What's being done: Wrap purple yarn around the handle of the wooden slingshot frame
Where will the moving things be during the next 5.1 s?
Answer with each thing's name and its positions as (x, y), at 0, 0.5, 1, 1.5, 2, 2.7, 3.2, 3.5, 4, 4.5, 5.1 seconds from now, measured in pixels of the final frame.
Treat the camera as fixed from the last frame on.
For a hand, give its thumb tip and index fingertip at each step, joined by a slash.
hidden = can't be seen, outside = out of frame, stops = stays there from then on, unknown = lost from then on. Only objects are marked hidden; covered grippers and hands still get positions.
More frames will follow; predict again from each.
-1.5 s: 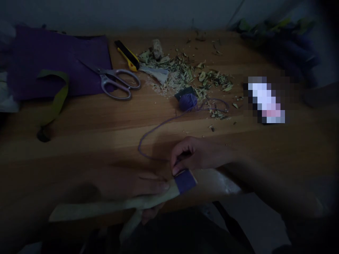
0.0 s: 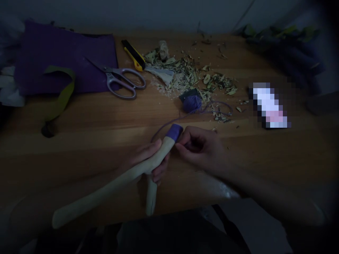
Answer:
forked wooden slingshot frame: (147, 167) (152, 166) (153, 175) (153, 186) (146, 200) (149, 179) (151, 171) (150, 167) (155, 165) (156, 168) (153, 191)
purple yarn strand: (165, 125) (163, 127) (164, 128) (163, 128) (161, 131) (165, 125) (167, 123) (167, 123) (168, 123) (170, 122) (166, 126)
right hand: (175, 148)/(185, 151) (174, 144)/(183, 146) (175, 158)/(182, 156) (178, 157)/(179, 161) (175, 180)/(179, 180) (178, 155)/(182, 155) (177, 151)/(182, 152) (176, 147)/(184, 148) (174, 146)/(183, 147) (173, 146)/(184, 147) (178, 165)/(174, 165)

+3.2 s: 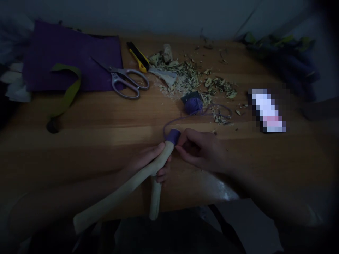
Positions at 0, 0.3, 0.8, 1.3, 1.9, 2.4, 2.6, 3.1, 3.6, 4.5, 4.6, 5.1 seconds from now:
forked wooden slingshot frame: (152, 169) (152, 164) (157, 162) (158, 165) (155, 187) (143, 191) (144, 186) (149, 168) (150, 164) (154, 185) (152, 189) (142, 192)
purple yarn strand: (169, 123) (169, 123) (170, 122) (172, 121) (168, 126) (168, 127) (168, 126) (175, 121) (178, 119) (180, 125) (180, 126) (183, 128)
left hand: (165, 143)/(170, 162) (163, 140)/(170, 161) (164, 139)/(170, 160) (167, 143)/(168, 165) (175, 171)/(171, 196) (176, 171)/(166, 195) (174, 163)/(168, 184) (167, 146)/(171, 166) (164, 140)/(169, 161) (174, 163)/(171, 190) (176, 171)/(170, 199) (174, 164)/(168, 185)
right hand: (178, 150)/(183, 151) (178, 146)/(185, 147) (175, 145)/(184, 147) (174, 144)/(185, 146) (178, 164)/(175, 163) (175, 170)/(178, 170) (176, 167)/(180, 166) (180, 156)/(184, 155) (182, 150)/(186, 149) (174, 160)/(176, 158) (175, 164)/(175, 164) (177, 171)/(181, 169)

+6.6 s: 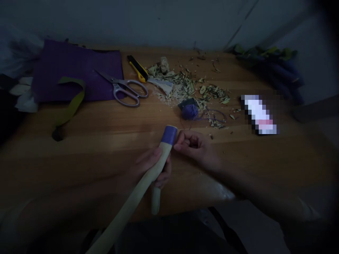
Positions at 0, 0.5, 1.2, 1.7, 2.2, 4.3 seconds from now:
forked wooden slingshot frame: (153, 174) (153, 171) (158, 168) (152, 189) (146, 204) (155, 167)
purple yarn strand: (190, 126) (192, 128) (193, 127) (193, 132) (193, 134) (196, 129)
left hand: (161, 148)/(168, 164) (159, 146)/(167, 164) (165, 148)/(166, 168) (174, 174)/(168, 196) (178, 176)/(173, 195) (164, 146)/(170, 163)
right hand: (172, 151)/(182, 150) (174, 151)/(179, 152) (171, 149)/(181, 152) (175, 168)/(172, 168) (180, 175)/(177, 175) (177, 154)/(184, 158)

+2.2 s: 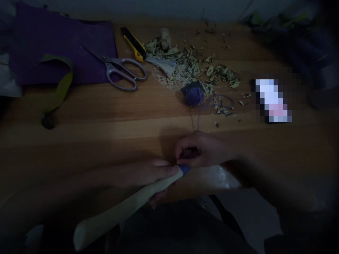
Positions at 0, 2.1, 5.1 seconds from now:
forked wooden slingshot frame: (147, 193) (156, 157) (176, 160)
purple yarn strand: (198, 121) (202, 115) (219, 104)
left hand: (180, 166)/(174, 184) (165, 135)/(172, 152) (181, 150)/(180, 153)
right hand: (181, 165)/(179, 164) (180, 143)/(188, 147) (188, 131)/(183, 137)

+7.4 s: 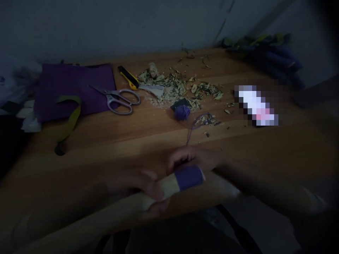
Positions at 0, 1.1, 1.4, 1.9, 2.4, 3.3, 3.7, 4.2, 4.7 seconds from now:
forked wooden slingshot frame: (142, 202) (155, 193) (158, 185) (143, 173) (143, 177) (140, 184) (151, 211) (156, 200) (154, 184)
left hand: (168, 195)/(153, 210) (171, 167)/(163, 179) (171, 160)/(165, 173) (166, 153)/(162, 168) (163, 153)/(161, 168) (164, 166)/(158, 182) (173, 201)/(158, 211) (175, 185)/(162, 193) (170, 161)/(163, 175)

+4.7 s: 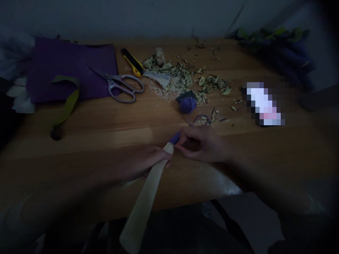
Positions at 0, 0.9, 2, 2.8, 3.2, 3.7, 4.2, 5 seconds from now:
forked wooden slingshot frame: (155, 175) (144, 163) (145, 156) (150, 178) (150, 182) (149, 181) (148, 178) (155, 214)
purple yarn strand: (193, 121) (195, 122) (201, 121) (193, 130) (195, 130) (193, 130) (192, 130) (190, 133)
left hand: (173, 153)/(164, 167) (166, 144)/(161, 157) (157, 143)/(150, 158) (165, 183)/(145, 189) (164, 183)/(145, 191) (156, 182)/(140, 190) (164, 177)/(149, 186) (190, 199)/(163, 226)
right hand: (178, 148)/(182, 149) (176, 145)/(180, 147) (171, 140)/(183, 144) (171, 153)/(178, 159) (171, 160)/(181, 166) (167, 157)/(175, 167) (170, 157)/(183, 166) (174, 177)/(172, 182)

